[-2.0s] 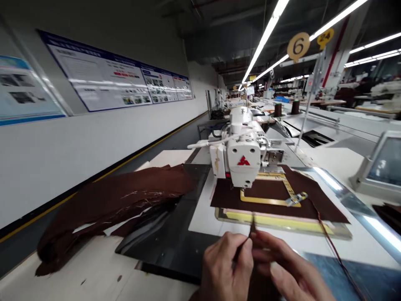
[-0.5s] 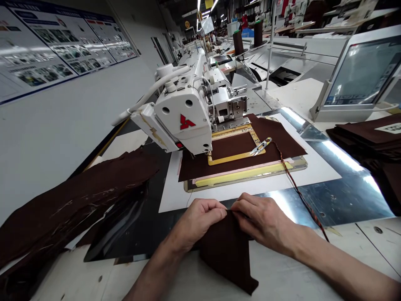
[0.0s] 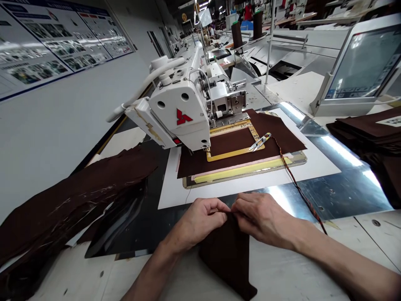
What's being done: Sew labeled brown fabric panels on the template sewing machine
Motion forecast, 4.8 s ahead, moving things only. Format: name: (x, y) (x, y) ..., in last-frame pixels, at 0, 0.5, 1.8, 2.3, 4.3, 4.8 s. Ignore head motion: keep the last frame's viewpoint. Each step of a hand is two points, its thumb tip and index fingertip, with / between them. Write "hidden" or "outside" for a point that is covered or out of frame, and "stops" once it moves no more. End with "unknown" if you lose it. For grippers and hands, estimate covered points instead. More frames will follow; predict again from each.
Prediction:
small brown fabric piece: (228, 250) (229, 255) (232, 266) (232, 266) hidden (232, 257)
left hand: (227, 218)/(231, 219) (229, 223)/(232, 225) (228, 232)/(225, 243) (229, 231)/(218, 244) unknown
right hand: (239, 215)/(237, 218) (243, 220)/(242, 226) (245, 232)/(241, 236) (245, 230)/(245, 237) unknown

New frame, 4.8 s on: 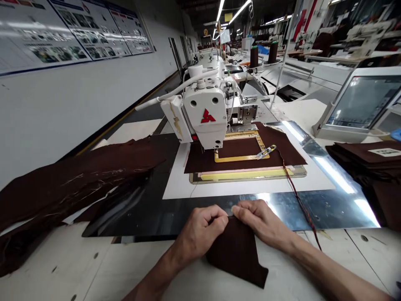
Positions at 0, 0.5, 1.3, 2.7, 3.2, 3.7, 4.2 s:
small brown fabric piece: (236, 248) (237, 245) (244, 249) (240, 246) (237, 247) (240, 249) (242, 253)
left hand: (224, 218)/(225, 229) (225, 217)/(230, 218) (227, 222)/(229, 230) (224, 226)/(229, 236) (224, 224)/(221, 240) (221, 231)/(220, 242) (228, 229)/(225, 242)
right hand: (235, 210)/(245, 226) (235, 219)/(239, 228) (239, 224)/(248, 234) (237, 222)/(231, 224) (239, 225)/(235, 232) (235, 228)/(232, 231) (237, 230)/(239, 236)

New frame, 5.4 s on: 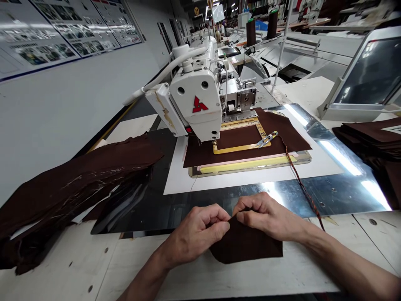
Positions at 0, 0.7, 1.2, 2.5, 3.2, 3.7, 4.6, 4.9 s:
small brown fabric piece: (243, 239) (243, 240) (244, 238) (251, 138) (243, 125) (235, 131) stops
left hand: (227, 225)/(225, 233) (228, 221)/(226, 231) (226, 224)/(227, 232) (197, 166)/(203, 168) (210, 157)/(216, 154) (208, 157)/(215, 152) (211, 159)/(217, 150) (211, 159)/(217, 151)
right hand: (241, 218)/(238, 226) (237, 210)/(245, 221) (237, 209)/(243, 219) (254, 131)/(250, 135) (249, 108)/(239, 105) (225, 141)/(219, 139) (220, 145)/(222, 146) (221, 145)/(223, 147)

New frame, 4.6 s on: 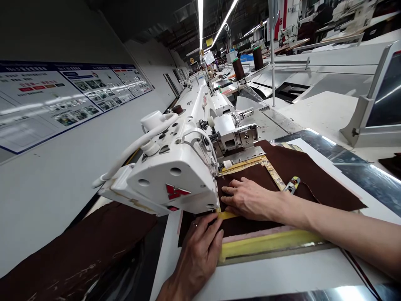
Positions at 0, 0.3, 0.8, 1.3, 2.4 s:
left hand: (218, 233)/(224, 217) (218, 234)/(225, 219) (218, 234)/(224, 223) (217, 234)/(223, 224) (226, 230)/(224, 211)

